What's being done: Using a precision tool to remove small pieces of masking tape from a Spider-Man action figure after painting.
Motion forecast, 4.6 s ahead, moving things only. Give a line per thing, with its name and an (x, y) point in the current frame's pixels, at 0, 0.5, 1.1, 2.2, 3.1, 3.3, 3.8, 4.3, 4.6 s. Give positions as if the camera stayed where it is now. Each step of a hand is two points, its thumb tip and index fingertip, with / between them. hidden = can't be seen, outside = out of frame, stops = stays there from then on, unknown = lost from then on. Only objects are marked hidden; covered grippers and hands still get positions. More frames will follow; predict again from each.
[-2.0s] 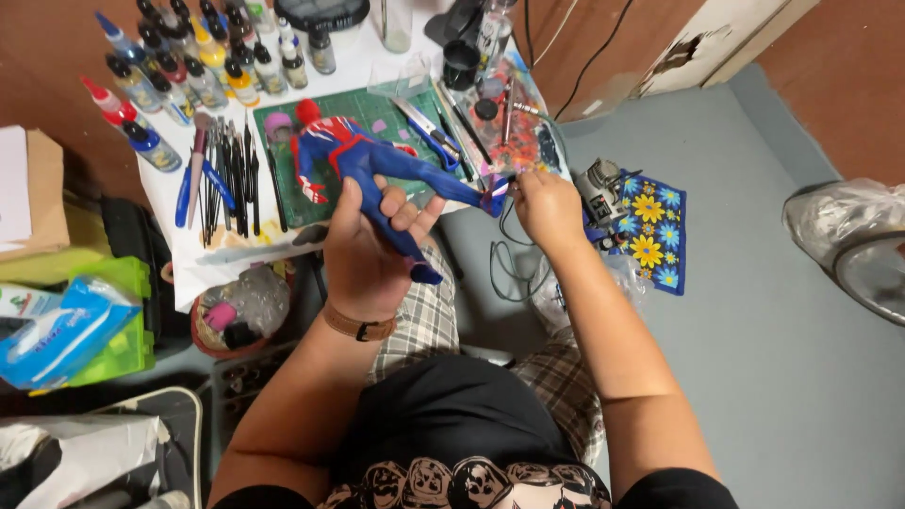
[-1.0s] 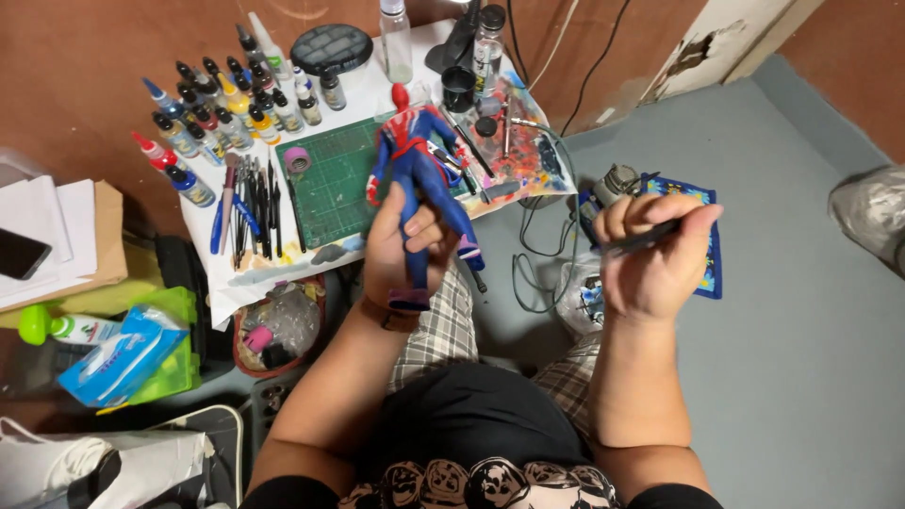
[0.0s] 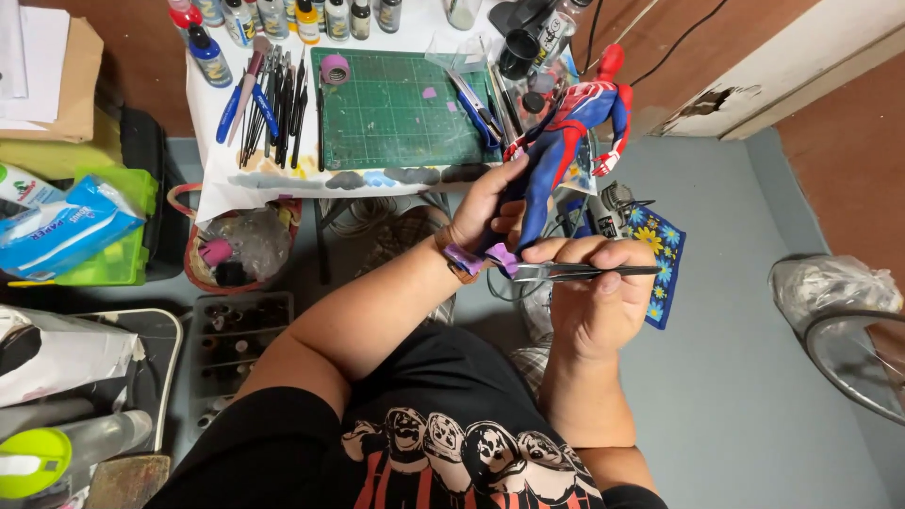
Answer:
Spider-Man action figure: (560, 141) (557, 141) (518, 152) (512, 155) (555, 134) stops
black tweezers: (583, 271) (581, 271) (624, 251) (607, 246) (563, 301) (554, 315) (554, 332) stops
purple masking tape strip: (502, 257) (504, 248) (542, 197) (537, 204) (486, 266) (480, 288) (480, 312) stops
left hand: (530, 153)/(513, 205) (538, 149)/(528, 202) (510, 161)/(528, 190) (506, 170)/(522, 191) (526, 166)/(552, 184) (521, 162)/(559, 180) (521, 157)/(569, 186) (513, 160)/(563, 191) (511, 165)/(563, 191)
right hand: (614, 275)/(604, 265) (610, 278)/(603, 267) (649, 269)/(653, 253) (625, 264)/(632, 254) (578, 315)/(581, 303) (573, 324)/(572, 310) (570, 343)/(568, 331) (565, 345)/(562, 333) (561, 347)/(559, 335)

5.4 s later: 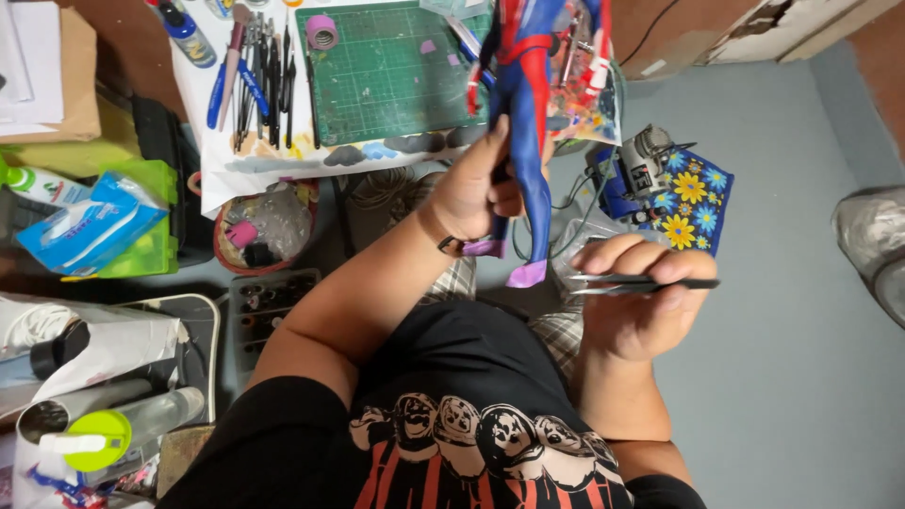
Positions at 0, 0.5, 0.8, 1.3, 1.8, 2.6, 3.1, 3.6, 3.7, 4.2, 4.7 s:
Spider-Man action figure: (526, 68) (487, 65) (497, 68) (510, 68) (528, 75) (473, 58) (505, 75) (543, 81) stops
black tweezers: (639, 284) (687, 252) (696, 250) (694, 248) (655, 296) (675, 288) (607, 231) (593, 240) (591, 241) (581, 239) (591, 243)
purple masking tape strip: (527, 274) (571, 245) (568, 244) (573, 241) (658, 210) (635, 144) (562, 113) hidden hidden hidden (575, 165)
left hand: (511, 116)/(519, 163) (509, 122)/(503, 122) (485, 130)/(511, 133) (511, 140)/(522, 121) (516, 107)/(545, 115) (515, 110)/(522, 98) (559, 137)/(525, 129) (573, 108)/(542, 99) (571, 105)/(543, 93) (564, 102)/(543, 60) (556, 105)/(542, 62)
right hand: (679, 298)/(662, 279) (729, 263)/(712, 249) (734, 257)/(709, 245) (730, 253)/(706, 242) (688, 311)/(680, 294) (723, 305)/(697, 287) (577, 216)/(577, 215) (560, 220)/(573, 208) (559, 220)/(567, 211) (550, 216)/(549, 214) (569, 229)/(570, 222)

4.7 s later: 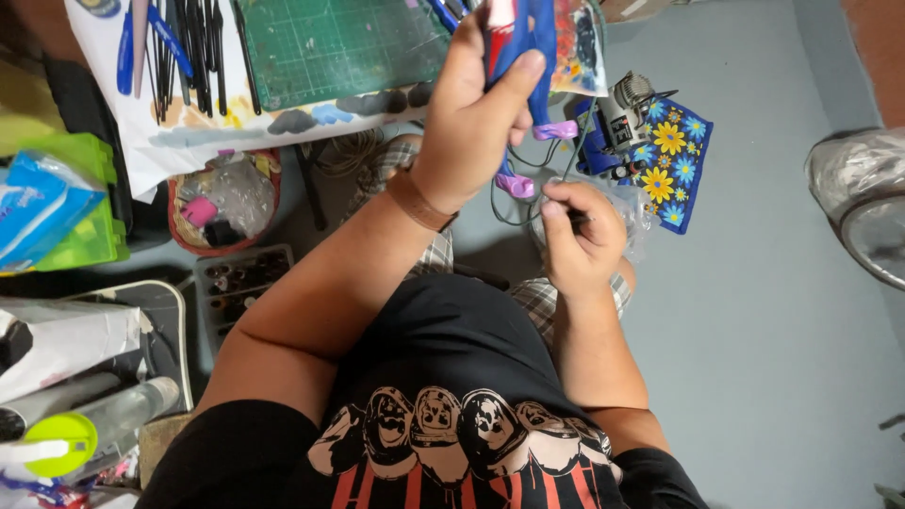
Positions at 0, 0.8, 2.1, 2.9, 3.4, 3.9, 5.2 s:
Spider-Man action figure: (520, 35) (491, 94) (691, 157) (687, 156) (609, 131) (532, 83) (505, 92)
black tweezers: (573, 215) (654, 224) (618, 227) (604, 223) (568, 216) (583, 205) (559, 233)
purple masking tape strip: (554, 130) (588, 200) hidden hidden (550, 226) (548, 241) (517, 235)
left hand: (531, 60)/(513, 7) (551, 167)/(544, 126) (576, 205)/(582, 176) (577, 210)/(587, 166) (569, 191)/(563, 155) (540, 156)/(523, 136) (510, 160)/(487, 112)
right hand: (550, 201)/(550, 193) (641, 220)/(637, 212) (657, 226)/(625, 180) (625, 209)/(601, 180) (585, 167)/(560, 179) (605, 164)/(582, 191) (529, 240)/(530, 243)

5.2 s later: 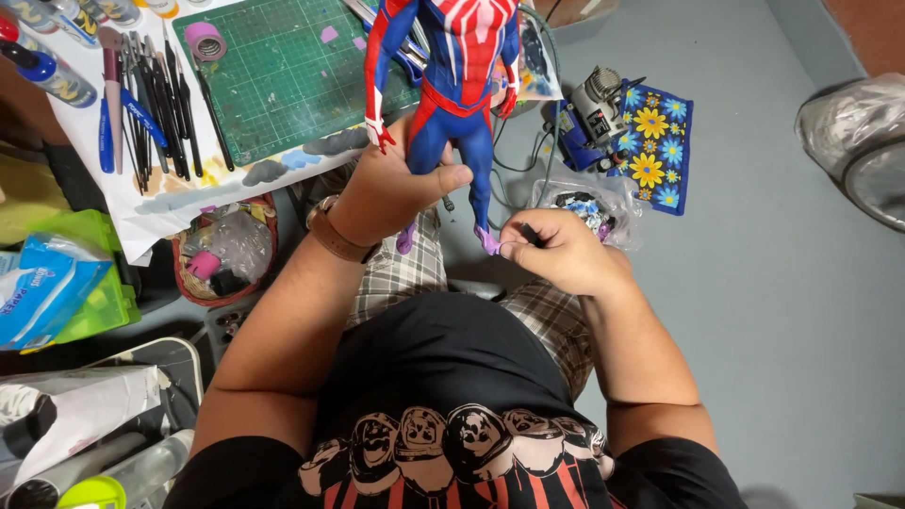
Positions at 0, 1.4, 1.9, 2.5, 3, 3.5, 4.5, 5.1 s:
Spider-Man action figure: (455, 110) (392, 68) (377, 87) (400, 35) (394, 31) (391, 30) (366, 8) (370, 8)
black tweezers: (530, 235) (502, 254) (515, 245) (587, 202) (605, 188) (608, 193) (580, 215) (589, 198)
purple masking tape strip: (491, 243) (501, 222) (503, 199) (583, 156) (573, 180) (557, 186) (565, 211) (589, 182)
left hand: (470, 173)/(443, 131) (426, 124)/(417, 134) (422, 118)/(402, 115) (420, 70)/(403, 89) (415, 57)/(407, 78) (407, 58)/(400, 80) (373, 28)/(389, 60) (364, 27)/(391, 53)
right hand: (503, 246)/(504, 249) (484, 237)/(493, 243) (512, 231)/(519, 246) (576, 191)/(581, 196) (587, 195)/(586, 182) (587, 200)/(592, 200) (580, 185)/(581, 186) (590, 181)/(586, 184)

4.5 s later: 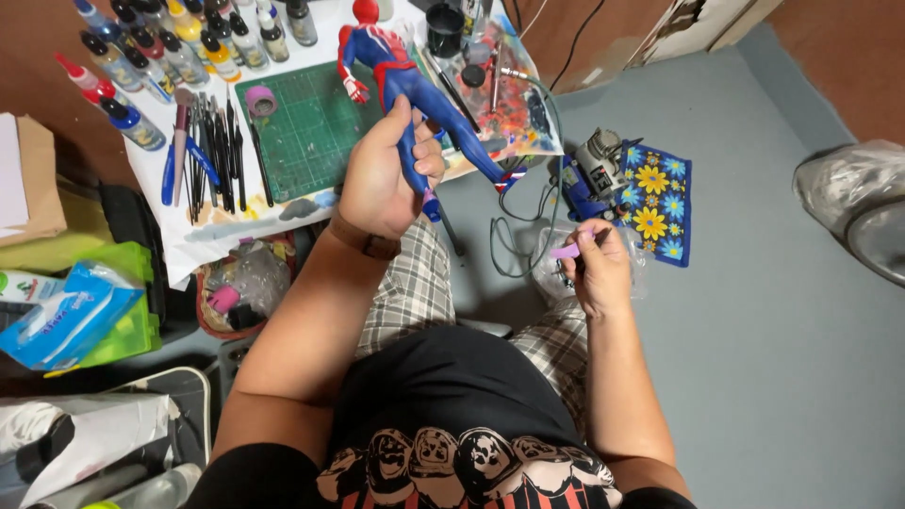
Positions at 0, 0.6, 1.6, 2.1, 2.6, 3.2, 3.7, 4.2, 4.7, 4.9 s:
Spider-Man action figure: (399, 82) (402, 82) (416, 93) (404, 122) (430, 147) (421, 132) (417, 116) (397, 110) (425, 119) (414, 99)
black tweezers: (581, 259) (590, 244) (580, 246) (552, 157) (542, 153) (574, 202) (607, 241) (611, 239) (601, 244) (640, 260)
purple masking tape strip: (566, 252) (586, 227) (577, 223) (534, 142) (519, 141) (522, 149) stops
left hand: (403, 97)/(415, 121) (396, 96)/(416, 116) (398, 117)/(425, 133) (389, 160)/(410, 165) (413, 179)/(429, 185) (414, 169)/(427, 175) (409, 138)/(431, 155) (438, 173)/(431, 161) (462, 187)/(458, 170) (432, 161)/(434, 153)
right hand: (580, 231)/(582, 233) (590, 229)/(587, 231) (578, 237)/(575, 232) (544, 146)/(539, 156) (527, 142)/(527, 153) (557, 193)/(555, 199) (679, 231)/(621, 230) (632, 239)/(622, 235) (622, 247)/(612, 238) (679, 267)/(661, 257)

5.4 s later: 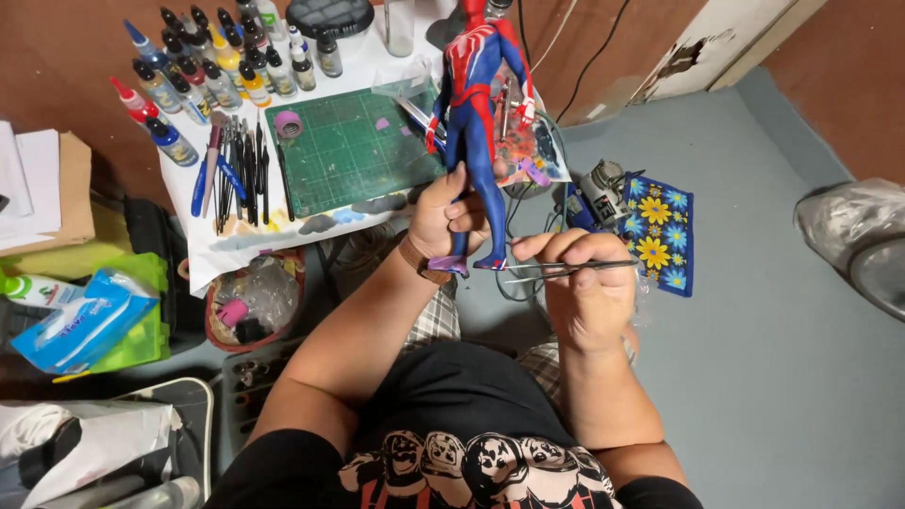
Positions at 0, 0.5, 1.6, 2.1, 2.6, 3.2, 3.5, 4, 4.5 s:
Spider-Man action figure: (472, 110) (466, 110) (433, 117) (432, 118) (416, 118) (370, 119) (381, 121) (408, 115) (421, 105)
black tweezers: (573, 267) (554, 262) (567, 262) (563, 260) (552, 263) (551, 165) (557, 159) (570, 177) (597, 196)
left hand: (455, 160)/(489, 160) (465, 163)/(481, 165) (462, 154)/(453, 154) (463, 157)/(451, 151) (451, 157)/(441, 153) (404, 145)/(398, 145) (401, 132)/(407, 149) (398, 132)/(421, 150) (439, 115)/(442, 128)
right hand: (587, 274)/(576, 265) (567, 266)/(554, 257) (529, 242)/(535, 234) (541, 231)/(540, 237) (534, 239)/(533, 247) (537, 165)/(539, 172) (543, 160)/(551, 170) (560, 171)/(555, 179) (574, 185)/(570, 178)

